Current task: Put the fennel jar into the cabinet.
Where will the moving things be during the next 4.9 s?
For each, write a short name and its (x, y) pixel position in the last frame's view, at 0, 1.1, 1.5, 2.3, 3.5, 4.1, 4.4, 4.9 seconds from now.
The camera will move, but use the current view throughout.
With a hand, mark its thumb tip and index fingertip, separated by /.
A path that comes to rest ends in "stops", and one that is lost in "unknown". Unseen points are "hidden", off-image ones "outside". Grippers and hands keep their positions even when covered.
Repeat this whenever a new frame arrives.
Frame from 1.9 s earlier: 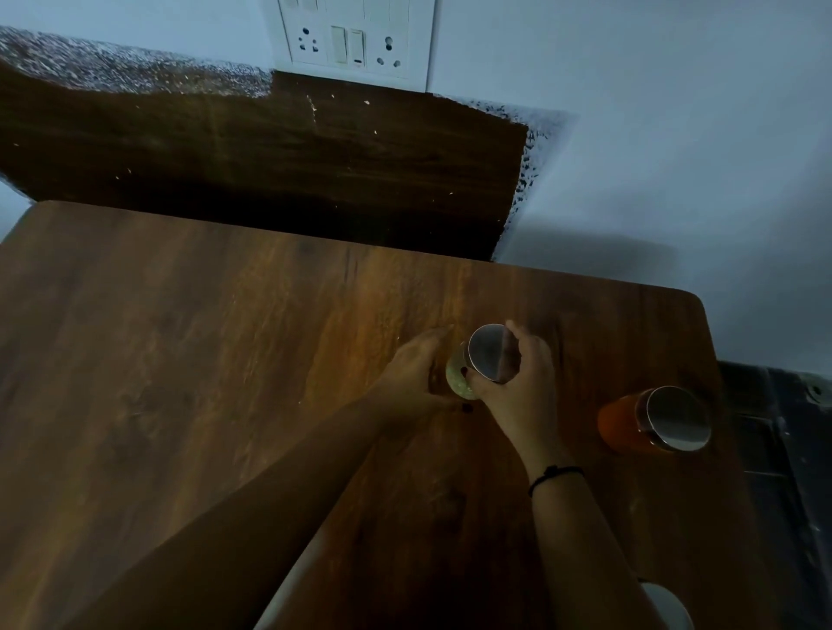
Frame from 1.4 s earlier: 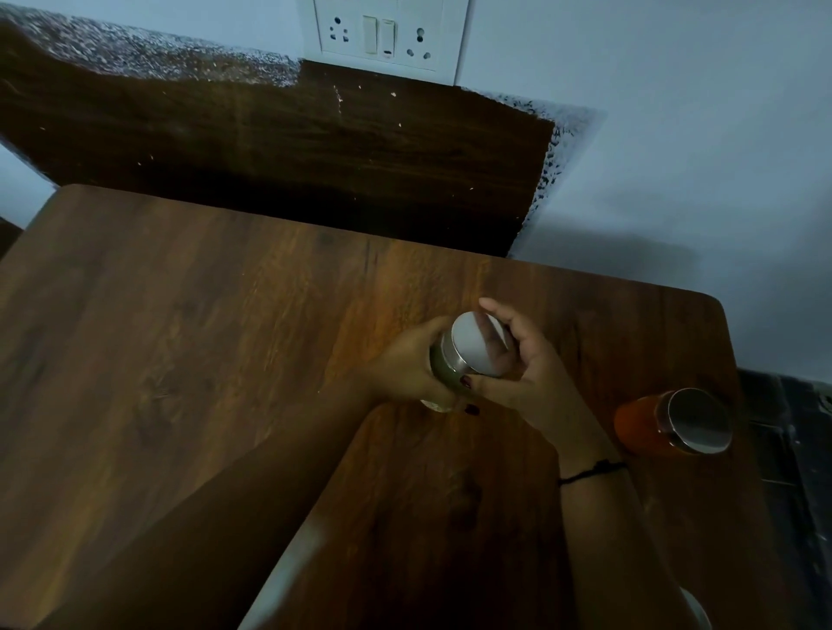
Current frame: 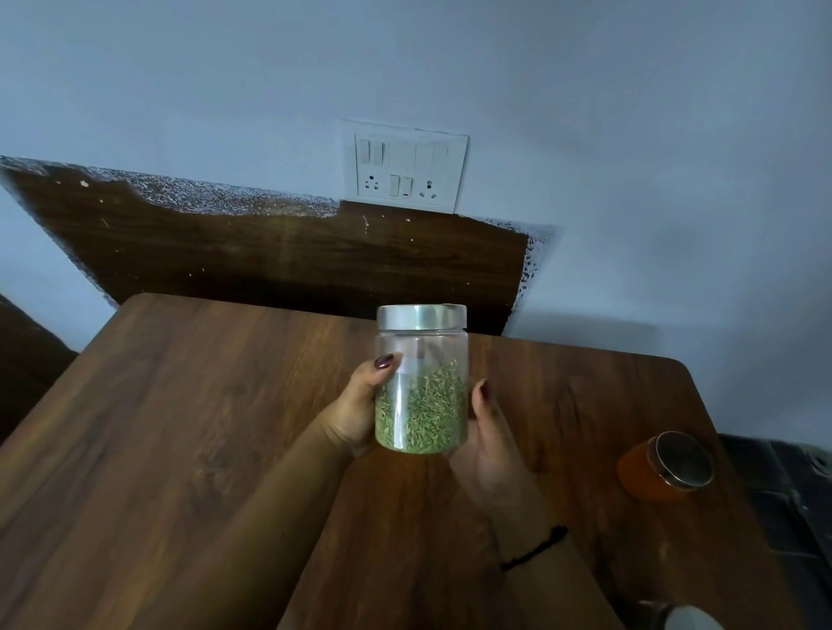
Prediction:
fennel jar with steel lid: (421, 379) (452, 352) (432, 350) (443, 337) (445, 347) (452, 340) (448, 343) (476, 297)
left hand: (408, 390)/(444, 378) (376, 312)/(433, 332) (379, 326)/(448, 341) (419, 305)/(469, 319) (413, 312)/(454, 330) (401, 309)/(460, 329) (395, 309)/(459, 325) (427, 229)/(483, 241)
right hand: (458, 370)/(417, 358) (452, 392)/(455, 358) (474, 369)/(447, 355) (436, 384)/(460, 335) (443, 380)/(474, 339) (472, 371)/(466, 348) (468, 371)/(489, 337) (449, 348)/(490, 271)

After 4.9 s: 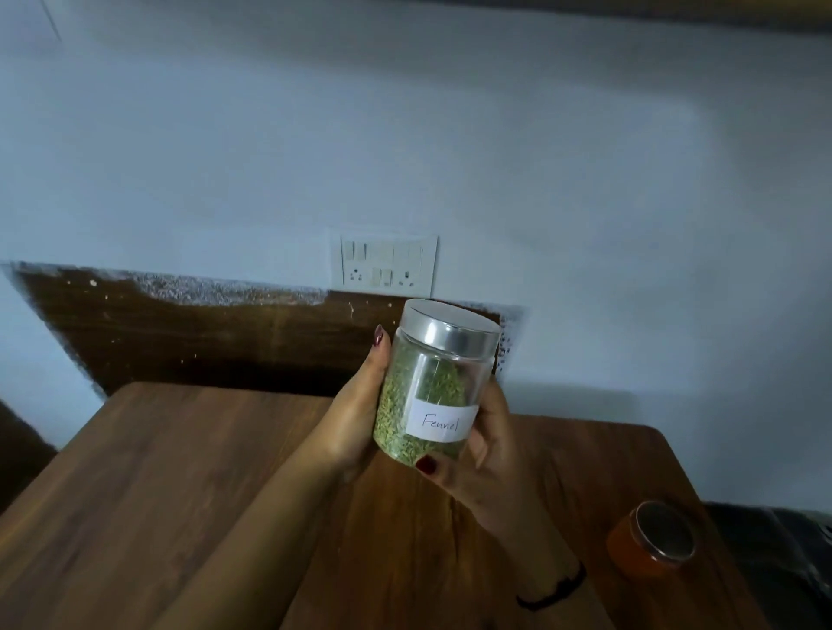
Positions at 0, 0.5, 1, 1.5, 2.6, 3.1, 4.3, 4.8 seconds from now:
fennel jar with steel lid: (435, 384) (526, 184) outside outside outside outside outside hidden
left hand: (390, 333)/(441, 335) (450, 105)/(539, 158) (564, 18)/outside outside outside outside (534, 46)/(554, 56) (544, 365)/(567, 379)
right hand: (411, 431)/(449, 360) (478, 267)/(535, 166) (589, 14)/outside outside outside outside (677, 23)/(622, 61) (600, 384)/(587, 386)

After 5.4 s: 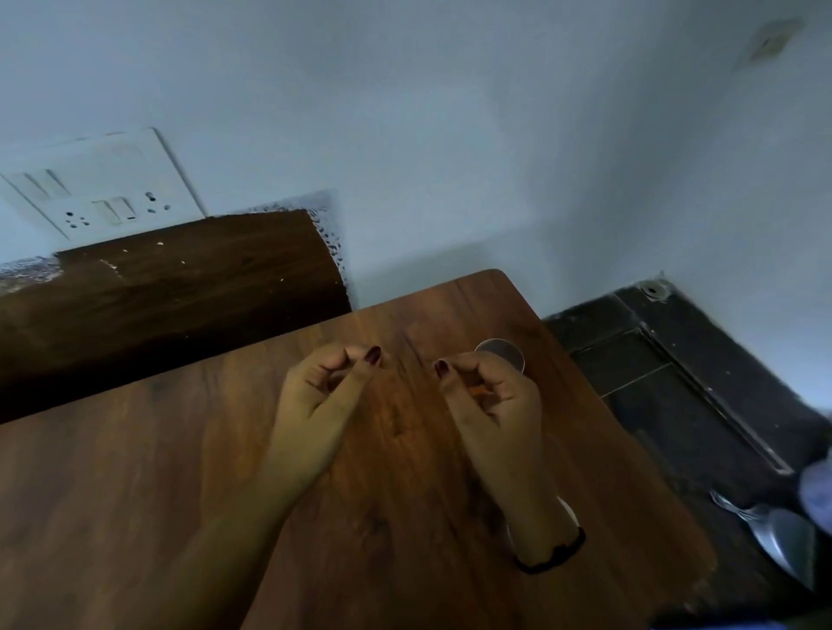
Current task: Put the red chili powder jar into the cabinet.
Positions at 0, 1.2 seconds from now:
left hand: (371, 357)/(392, 360) (498, 393)/(471, 341)
right hand: (444, 369)/(441, 367) (493, 381)/(523, 336)

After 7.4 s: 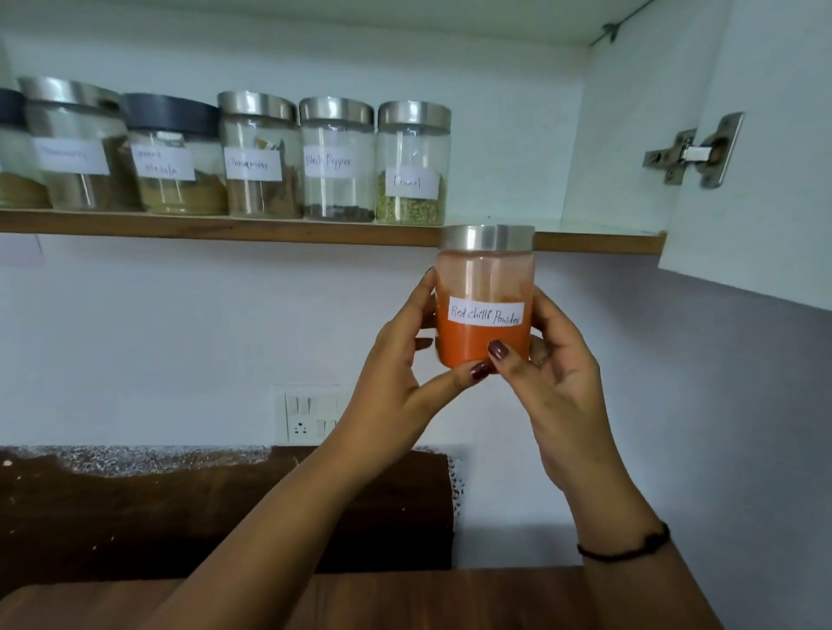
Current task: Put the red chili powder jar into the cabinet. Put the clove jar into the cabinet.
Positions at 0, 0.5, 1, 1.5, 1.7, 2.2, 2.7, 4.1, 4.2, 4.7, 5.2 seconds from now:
red chili powder jar with steel lid: (484, 299) (514, 172) (508, 167) (498, 168) (491, 168) (488, 170) (488, 170) hidden hidden hidden hidden
left hand: (486, 355)/(435, 264) (507, 230)/(466, 152) (505, 217)/(467, 132) (470, 239)/(462, 206) (468, 244)/(459, 209) (468, 247)/(462, 217) (472, 249)/(466, 223) (488, 580)/(499, 561) outside/(525, 607) outside outside

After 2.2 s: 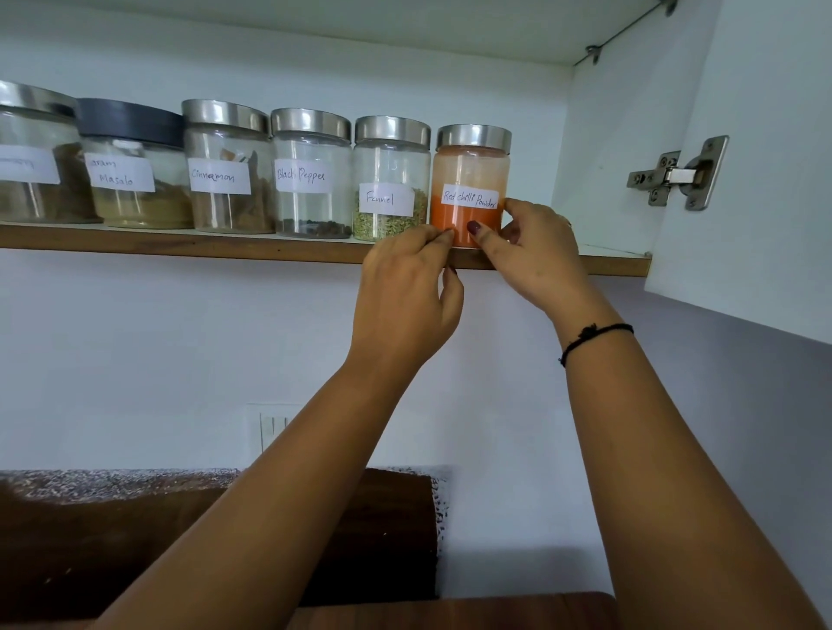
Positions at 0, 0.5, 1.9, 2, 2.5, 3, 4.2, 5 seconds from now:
left hand: (448, 266)/(443, 235) (453, 268)/(447, 241) outside/(480, 610) outside outside outside outside outside/(505, 623)
right hand: (467, 220)/(489, 205) (476, 217)/(503, 222) outside outside outside outside outside outside

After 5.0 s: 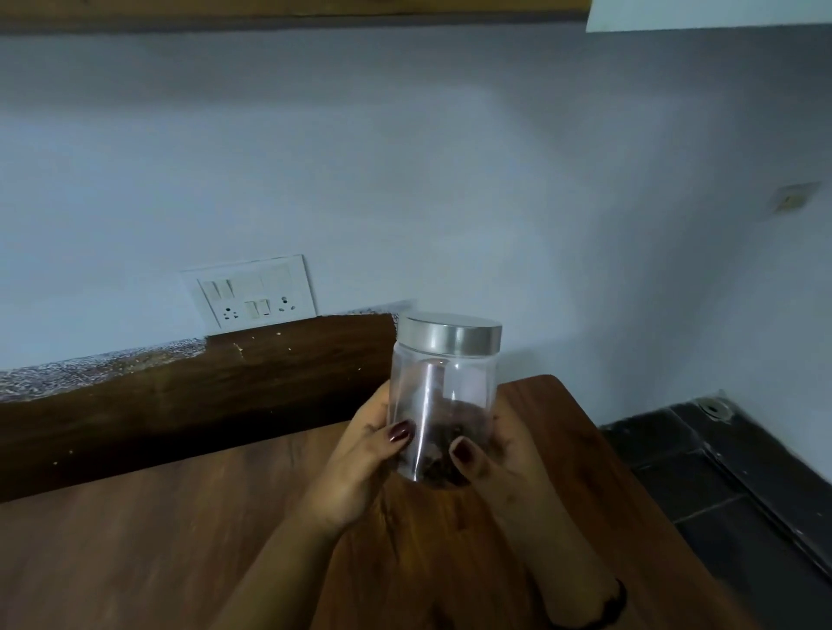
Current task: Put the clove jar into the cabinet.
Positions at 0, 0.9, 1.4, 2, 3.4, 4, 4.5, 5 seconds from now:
clove jar with steel lid: (442, 400) (372, 320) (325, 311) (340, 305) (474, 7) outside outside outside
left hand: (433, 418)/(449, 381) (303, 311)/(381, 311) (247, 302)/(327, 287) (237, 312)/(286, 294) (423, 76)/(395, 4) outside (450, 14)/outside outside
right hand: (447, 462)/(432, 403) (392, 337)/(385, 319) (381, 331)/(378, 289) (324, 323)/(351, 275) (445, 81)/(491, 21) outside outside outside

